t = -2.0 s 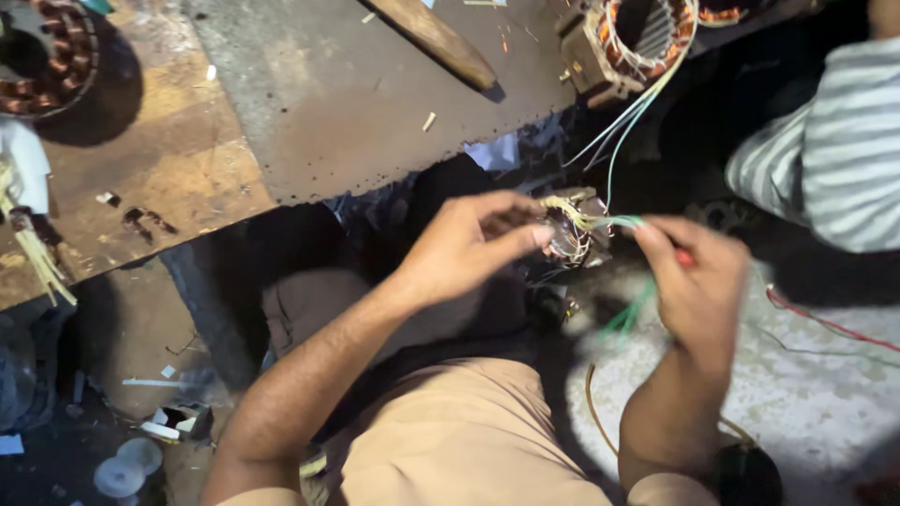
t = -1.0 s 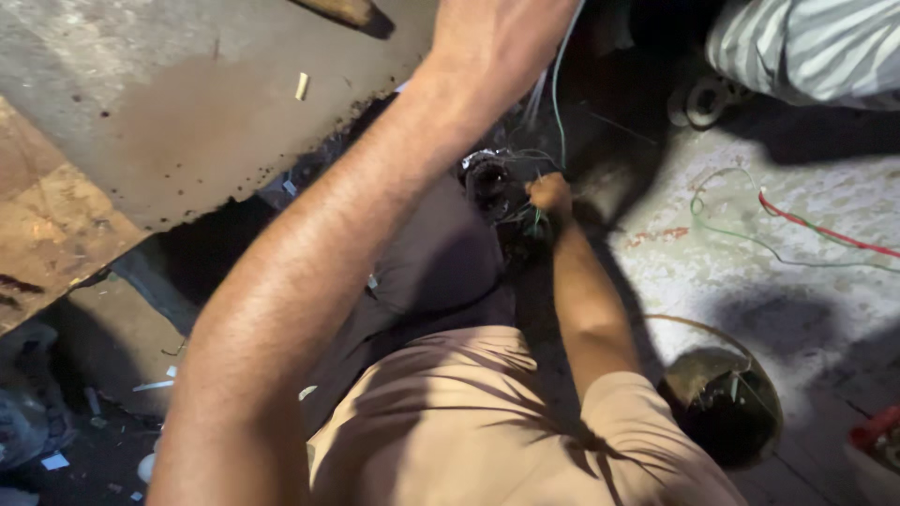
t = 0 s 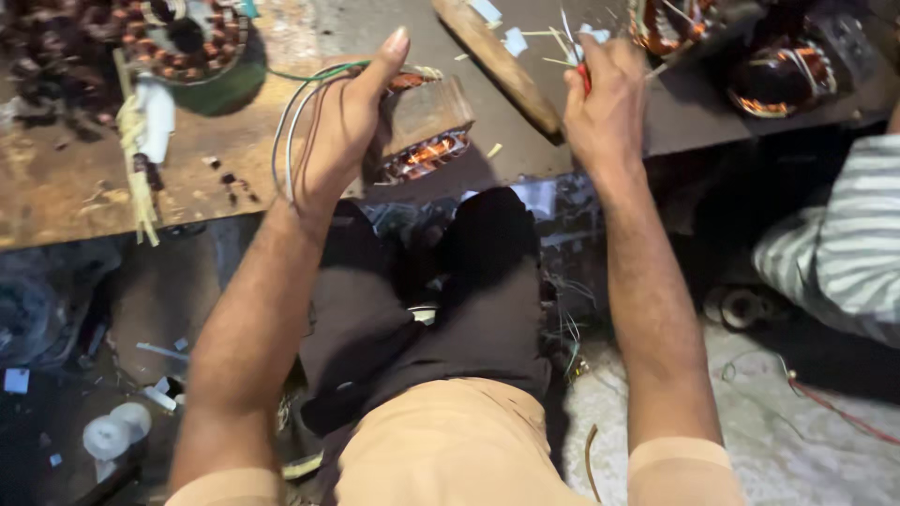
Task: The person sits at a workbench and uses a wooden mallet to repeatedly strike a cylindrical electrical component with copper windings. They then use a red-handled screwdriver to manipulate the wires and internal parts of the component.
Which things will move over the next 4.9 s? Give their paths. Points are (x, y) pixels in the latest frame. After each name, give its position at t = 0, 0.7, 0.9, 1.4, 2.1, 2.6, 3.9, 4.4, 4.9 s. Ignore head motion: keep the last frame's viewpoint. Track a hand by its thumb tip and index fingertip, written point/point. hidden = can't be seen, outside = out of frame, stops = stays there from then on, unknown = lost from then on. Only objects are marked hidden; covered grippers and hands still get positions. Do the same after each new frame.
large copper-wound stator with lead wires: (418, 126) (417, 110) (417, 93) (421, 92) (412, 85) (415, 82) (423, 94) (436, 79) (435, 88)
red-handled screwdriver: (581, 70) (517, 14) stops
wooden stick mallet: (499, 67) (585, 76) (608, 52) (567, 147) (725, 370) (453, 187) (516, 178) (637, 235) (478, 176)
left hand: (392, 48)/(397, 108) (484, 76)/outside (478, 28)/(444, 28) (438, 66)/(399, 24) outside (442, 7)/outside outside/(413, 13) outside outside
right hand: (573, 73)/(584, 40) (563, 81)/(589, 55) (594, 113)/(612, 91) (542, 200)/(569, 164) (571, 282)/(578, 240) (487, 245)/(493, 224) (525, 250)/(533, 217) (560, 285)/(565, 243) (503, 236)/(518, 214)

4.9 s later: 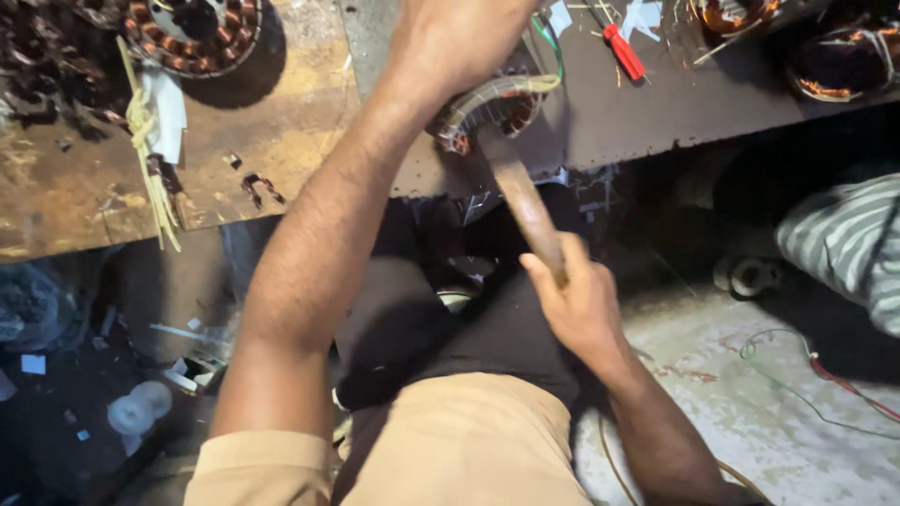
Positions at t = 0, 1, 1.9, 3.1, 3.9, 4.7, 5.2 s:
large copper-wound stator with lead wires: (485, 98) (398, 120) (437, 88) (435, 87) (470, 72) (494, 62) (514, 53)
wooden stick mallet: (523, 201) (515, 138) (477, 185) (602, 155) (825, 440) (652, 237) (675, 185)
left hand: outside/(513, 1) outside/(388, 39) outside outside outside unknown
right hand: (539, 267)/(558, 244) (527, 211)/(522, 190) (521, 260)/(527, 241) (581, 237)/(592, 210) (730, 429)/(770, 375) (570, 261)/(590, 228) (626, 260)/(626, 230)

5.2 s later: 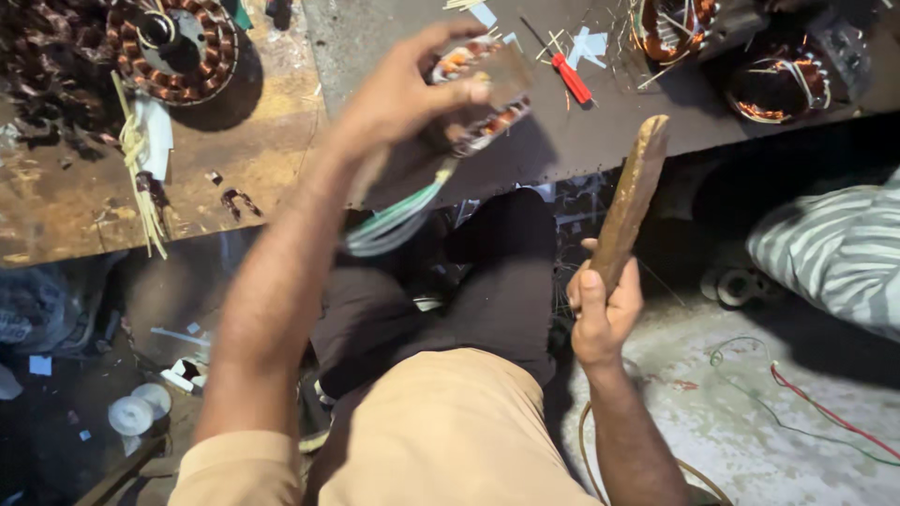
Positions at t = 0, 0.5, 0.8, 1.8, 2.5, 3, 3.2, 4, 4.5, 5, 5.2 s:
large copper-wound stator with lead wires: (478, 93) (461, 112) (465, 97) (501, 103) (508, 99) (489, 121) (480, 113) (481, 104) (485, 114) (458, 166) (430, 124)
wooden stick mallet: (630, 204) (776, 388) (668, 254) (554, 206) (543, 192) (618, 225) (578, 216) (525, 204) (620, 215) (533, 240) (471, 278)
left hand: (497, 95)/(492, 17) (486, 1)/(473, 18) (489, 34)/(485, 34) (563, 34)/(523, 27) (561, 42)/(534, 24) (476, 25)/(486, 58) (522, 43)/(486, 52) outside (522, 45)/(510, 38) (414, 21)/(477, 73) (451, 39)/(435, 19)
right hand: (590, 272)/(591, 245) (657, 378)/(691, 312) (593, 315)/(605, 271) (542, 263)/(560, 258) (552, 254)/(571, 242) (585, 294)/(595, 261) (566, 285)/(562, 266) (530, 286)/(527, 267) (589, 275)/(600, 258) (526, 254)/(526, 234) (496, 314)/(502, 288)

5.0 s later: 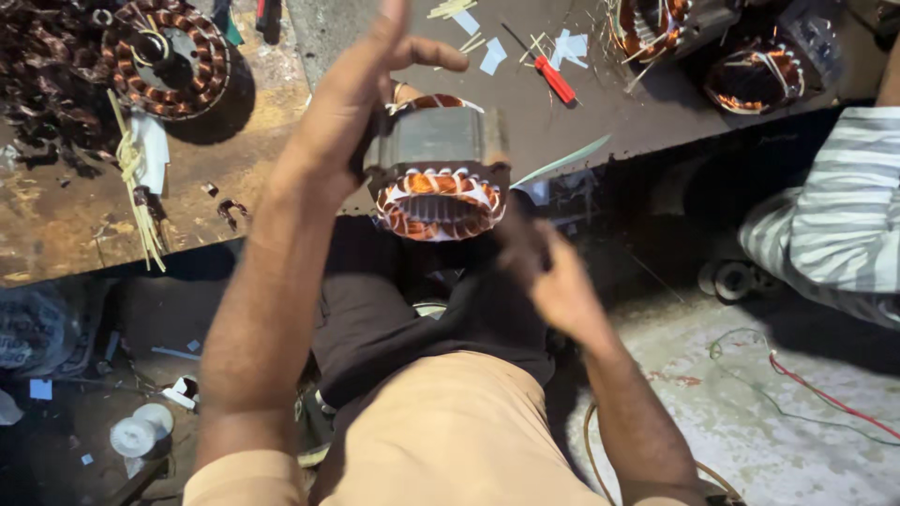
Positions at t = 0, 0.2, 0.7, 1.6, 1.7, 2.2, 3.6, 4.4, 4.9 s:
large copper-wound stator with lead wires: (437, 164) (411, 126) (429, 104) (430, 102) (441, 112) (442, 113) (453, 101) (365, 9) (352, 4)
wooden stick mallet: (520, 236) (462, 277) (628, 242) (497, 181) (574, 195) (689, 204) (510, 199) (561, 199) (581, 72)
left hand: (384, 25)/(452, 75) (425, 43)/(410, 26) outside/(421, 1) outside (500, 44)/(472, 6) (465, 22)/(446, 17) outside/(455, 12) outside outside
right hand: (514, 250)/(514, 231) (488, 311)/(493, 286) (524, 271)/(535, 247) (509, 238)/(526, 218) (546, 258)/(558, 232) (607, 288)/(615, 271) (515, 245)/(530, 235) (546, 249)/(553, 240) (560, 143)/(570, 133)

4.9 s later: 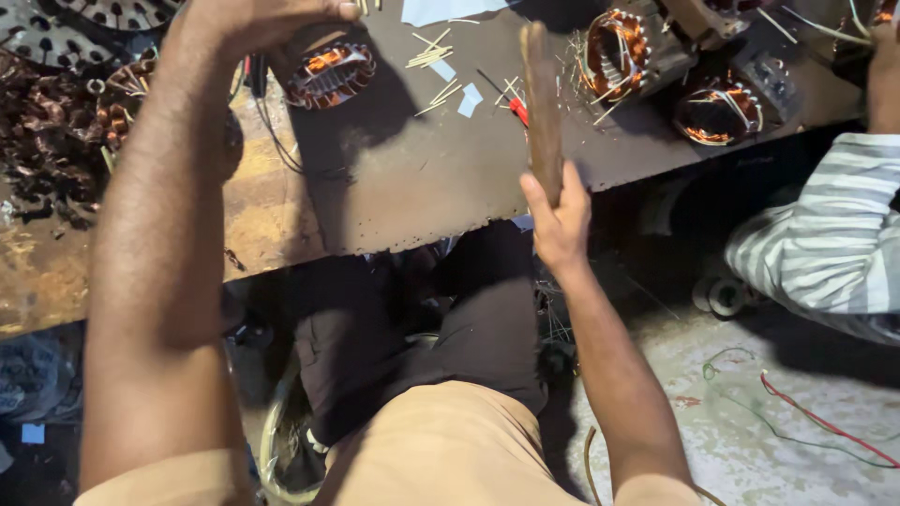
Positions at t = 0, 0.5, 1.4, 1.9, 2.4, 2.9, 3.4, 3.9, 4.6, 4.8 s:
wooden stick mallet: (543, 112) (577, 79) (597, 71) (585, 80) (590, 224) (644, 460) (415, 256) (549, 253) (481, 251) (678, 394)
small copper-wound stator with lead wires: hidden hidden (426, 134) (424, 167) (387, 174) (389, 171) (387, 167) (388, 170) (372, 192) (369, 177)
right hand: (528, 179)/(538, 168) (535, 137)/(548, 132) (547, 131)/(561, 121) (543, 131)/(558, 123) (517, 262)/(528, 237) (533, 363)/(520, 337) (456, 310)/(456, 294) (483, 312)/(488, 292) (482, 307)/(482, 294) (512, 337)/(531, 313)

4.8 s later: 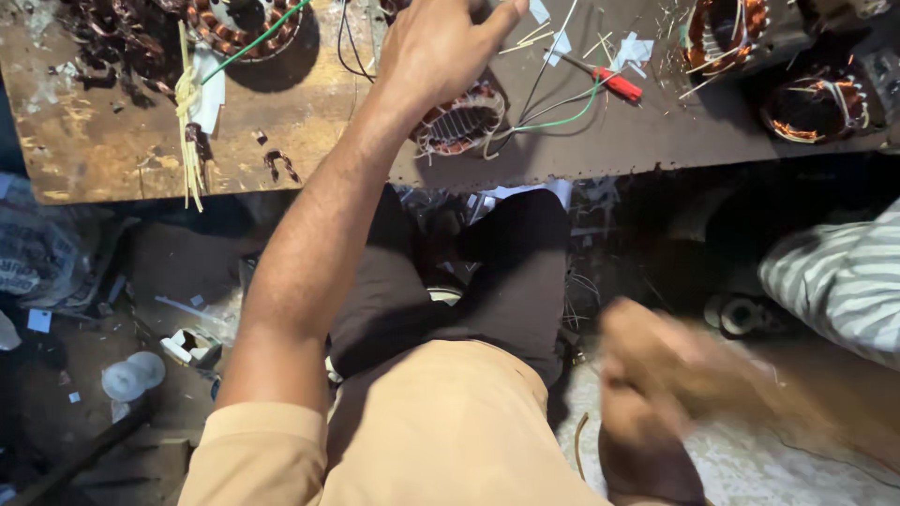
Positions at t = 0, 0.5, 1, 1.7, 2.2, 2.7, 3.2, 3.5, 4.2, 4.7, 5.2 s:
wooden stick mallet: (766, 401) (664, 277) (586, 220) (577, 179) (575, 227) (739, 240) (524, 207) (654, 292) (648, 201) (592, 204) (793, 333)
small copper-wound stator with lead wires: (458, 117) (466, 124) (473, 121) (453, 151) (488, 123) (494, 115) (496, 115) (494, 124) (541, 123) (515, 118) (530, 108)
left hand: (518, 8)/(487, 27) (523, 5)/(488, 17) (517, 4)/(485, 25) (392, 37)/(461, 68) (528, 31)/(499, 35) (536, 14)/(513, 18) (524, 15)/(505, 30) (541, 22)/(519, 22) (544, 89)/(541, 70) (567, 0)/(544, 22) (569, 6)/(550, 33)
right hand: (587, 312)/(607, 292) (508, 275)/(525, 262) (527, 286)/(533, 266) (556, 241)/(553, 230) (578, 289)/(583, 274) (607, 322)/(612, 291) (524, 281)/(535, 267) (579, 316)/(602, 283) (626, 291)/(617, 273) (574, 282)/(590, 269) (612, 304)/(617, 279)

